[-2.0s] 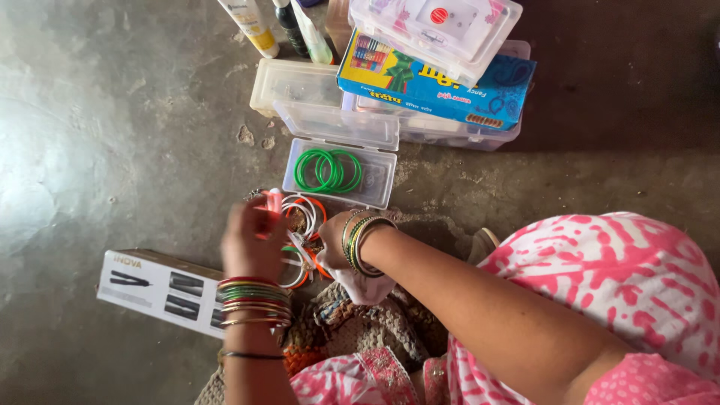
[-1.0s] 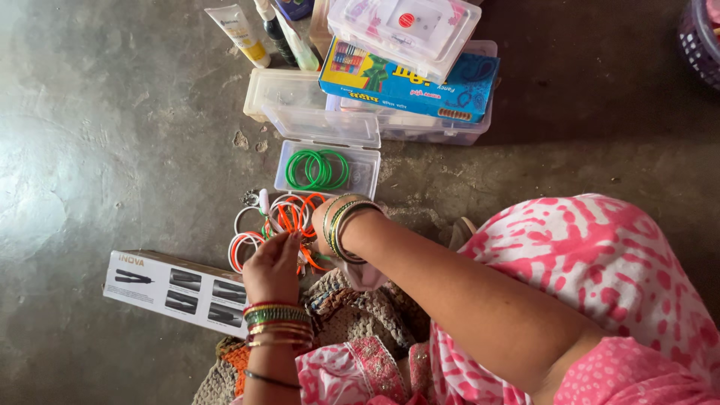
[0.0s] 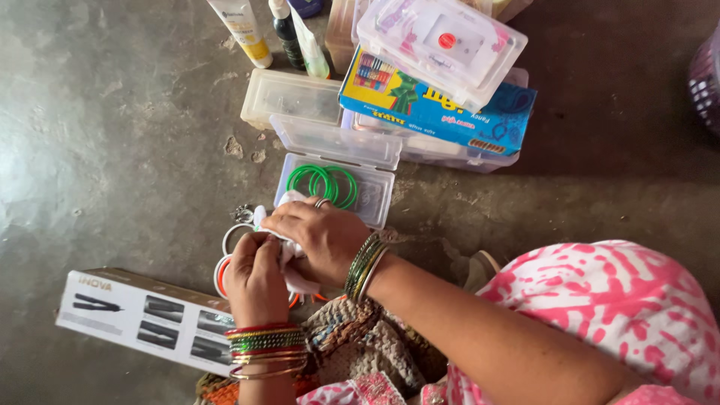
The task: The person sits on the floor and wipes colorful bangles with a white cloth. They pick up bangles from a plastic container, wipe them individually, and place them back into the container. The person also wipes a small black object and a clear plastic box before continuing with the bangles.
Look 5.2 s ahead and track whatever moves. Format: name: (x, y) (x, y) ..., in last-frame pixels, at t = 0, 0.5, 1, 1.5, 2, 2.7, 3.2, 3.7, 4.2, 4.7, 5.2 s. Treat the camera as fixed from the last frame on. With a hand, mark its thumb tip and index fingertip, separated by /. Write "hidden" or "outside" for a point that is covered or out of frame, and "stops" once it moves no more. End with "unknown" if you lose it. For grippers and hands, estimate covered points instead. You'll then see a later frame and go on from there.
white cloth: (292, 242) (295, 264) (294, 248) (305, 225) (287, 249) (289, 243) (289, 256) (286, 249) (291, 234) (288, 246) (292, 249)
pair of orange bangles: (268, 234) (275, 235) (269, 228) (279, 237) (271, 233) (270, 221) (272, 221) (255, 232) (261, 215) (272, 221) (283, 210)
left hand: (268, 240)/(278, 240) (247, 244)/(260, 237) (249, 240)/(260, 234) (265, 237)/(272, 241) (257, 239)/(264, 236) (246, 232)/(259, 231) (253, 213)/(264, 220) (219, 223)/(244, 232) (217, 209)/(249, 231) (234, 208)/(261, 234) (266, 206)/(285, 224)
right hand: (288, 263)/(266, 224) (286, 238)/(280, 226) (292, 227)/(278, 211) (291, 236)/(279, 219) (292, 241)/(276, 220) (293, 237)/(281, 208) (286, 235)/(286, 211) (285, 237)/(282, 209) (293, 214)/(289, 203) (288, 226)/(282, 210) (287, 226)/(286, 199)

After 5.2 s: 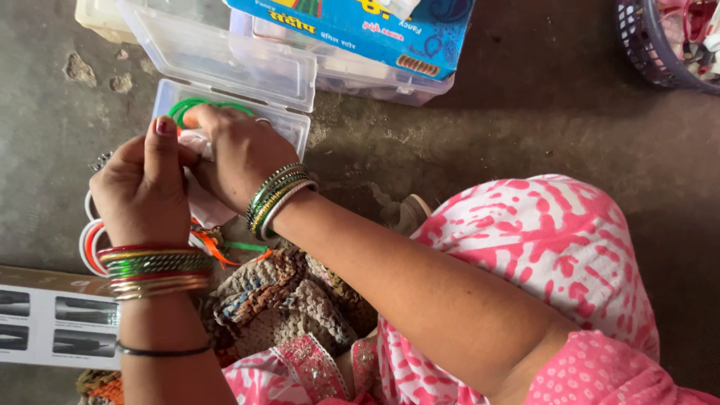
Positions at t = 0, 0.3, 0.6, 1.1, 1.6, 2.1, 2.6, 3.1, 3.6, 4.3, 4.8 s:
white cloth: (202, 186) (200, 202) (182, 166) (174, 210) (228, 105) outside outside outside outside outside outside
pair of orange bangles: (183, 133) (164, 168) (131, 185) (117, 157) (249, 51) outside outside outside outside outside outside
left hand: (154, 122)/(188, 152) (123, 147)/(155, 184) (60, 135)/(116, 190) (55, 145)/(129, 188) outside/(292, 26) outside outside outside outside outside outside
right hand: (192, 155)/(188, 118) (182, 168)/(184, 150) (168, 165)/(160, 117) (164, 183)/(157, 170) (206, 66)/(213, 98) outside outside outside outside outside outside

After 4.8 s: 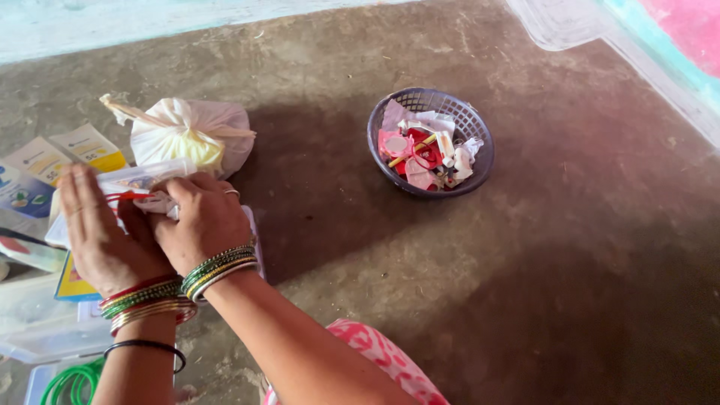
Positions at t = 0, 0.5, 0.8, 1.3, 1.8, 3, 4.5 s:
white cloth: (155, 206) (95, 264) (44, 316) (11, 361) (96, 281) (165, 220) (205, 196)
pair of orange bangles: (126, 199) (66, 272) (8, 328) outside hidden (138, 216) (180, 190)
left hand: (122, 202)/(85, 172) (53, 277)/(50, 262) outside/(17, 318) outside (52, 305)/(39, 263) (126, 221)/(105, 206) (165, 197)/(161, 195)
right hand: (158, 215)/(164, 189) (85, 270)/(91, 250) (33, 334)/(49, 298) outside/(17, 337) (77, 288)/(82, 261) (158, 214)/(166, 193) (197, 192)/(203, 172)

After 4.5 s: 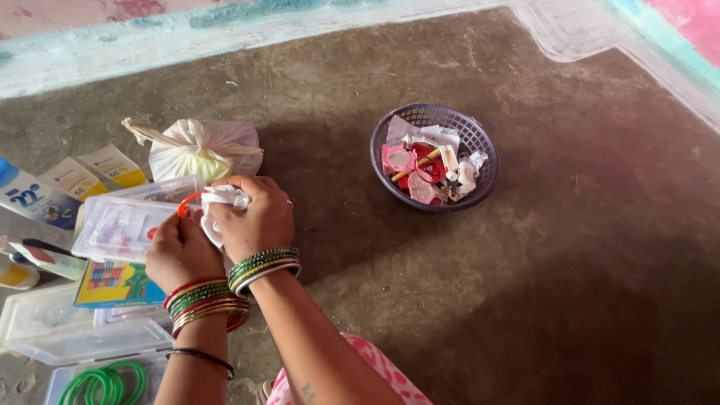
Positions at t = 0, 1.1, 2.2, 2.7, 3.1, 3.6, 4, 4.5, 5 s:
white cloth: (221, 208) (199, 215) (192, 215) (177, 219) (186, 212) (199, 212) (180, 239) (142, 288) (94, 327)
pair of orange bangles: (199, 202) (174, 215) (164, 220) (166, 217) (168, 215) (182, 206) (162, 225) (114, 279) (64, 335)
left hand: (187, 209)/(183, 207) (169, 220)/(168, 210) (160, 228)/(141, 213) (174, 230)/(160, 213) (167, 227)/(155, 209) (170, 219)/(151, 202) (132, 244)/(124, 231) (87, 304)/(85, 292) (62, 336)/(56, 321)
right hand: (213, 204)/(219, 186) (191, 212)/(199, 195) (188, 219)/(187, 194) (178, 220)/(165, 200) (182, 212)/(176, 188) (206, 197)/(203, 170) (168, 223)/(175, 197) (133, 267)/(131, 252) (83, 336)/(80, 312)

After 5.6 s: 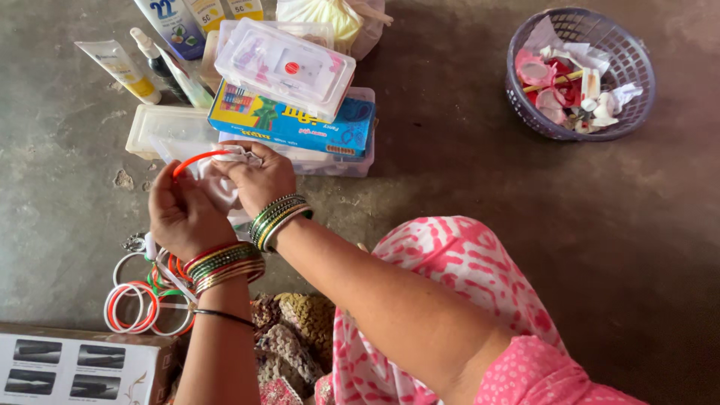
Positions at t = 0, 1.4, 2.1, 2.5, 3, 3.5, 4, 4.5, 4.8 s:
white cloth: (225, 180) (327, 254) (333, 259) (331, 259) (334, 263) (331, 242) (334, 241) (333, 251) (319, 262)
pair of orange bangles: (202, 165) (205, 209) (207, 213) stops
bunch of white and orange bangles: (132, 307) (132, 307) (132, 307) (132, 307) (132, 307) (132, 307) (132, 307) (158, 275) (157, 271)
bunch of green bangles: (210, 219) (210, 219) (185, 208) (205, 210) stops
clear plastic box with hinged lid: hidden (227, 207) (231, 210) (239, 211) (241, 213) (233, 205) (233, 210) (231, 205) (231, 205)
left hand: (186, 176)/(173, 163) (200, 215)/(193, 224) (203, 218)/(194, 217) (198, 223)/(180, 211) (198, 226)/(192, 209) (206, 260)/(191, 251) (201, 259)/(168, 257) (185, 249)/(172, 254) (161, 241)/(172, 255)
right hand: (217, 158)/(218, 141) (271, 218)/(279, 213) (271, 249)/(282, 234) (268, 249)/(284, 236) (272, 251)/(286, 237) (260, 249)/(271, 235) (273, 258)/(269, 247) (263, 283)/(269, 270) (274, 303)/(226, 261)

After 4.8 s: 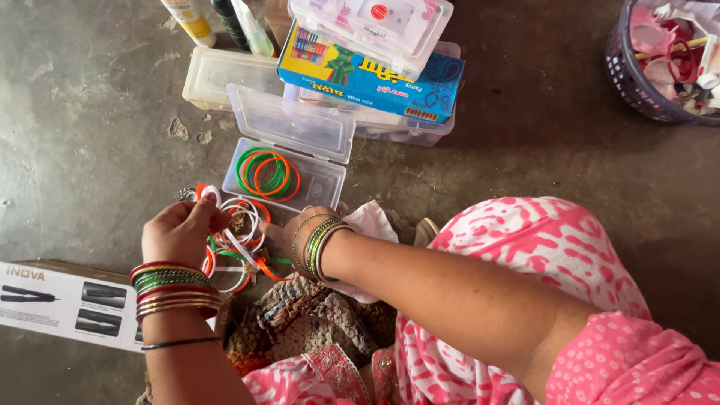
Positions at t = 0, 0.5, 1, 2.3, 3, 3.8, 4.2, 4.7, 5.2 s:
white cloth: (362, 234) (362, 231) (359, 235) (350, 253) (278, 168) (277, 198) (273, 199) (256, 164) (280, 202)
set of orange bangles: (245, 220) (245, 220) (239, 225) (243, 206) (241, 176) (238, 124) (266, 126) (251, 145) (218, 167)
bunch of white and orange bangles: (207, 225) (174, 260) stops
left hand: (211, 196)/(219, 211) (247, 205)/(252, 208) (215, 210)/(211, 225) (239, 203)/(247, 210) (258, 213)/(259, 202) (238, 210)/(240, 194) (239, 204)/(237, 188) (232, 202)/(234, 186) (200, 190)/(195, 183)
right hand: (315, 270)/(269, 223) (271, 257)/(268, 230) (285, 240)/(264, 213) (284, 237)/(292, 211) (269, 200)/(247, 186) (260, 173)/(252, 151) (261, 174)/(264, 153) (252, 174)/(245, 145) (260, 175)/(292, 136)

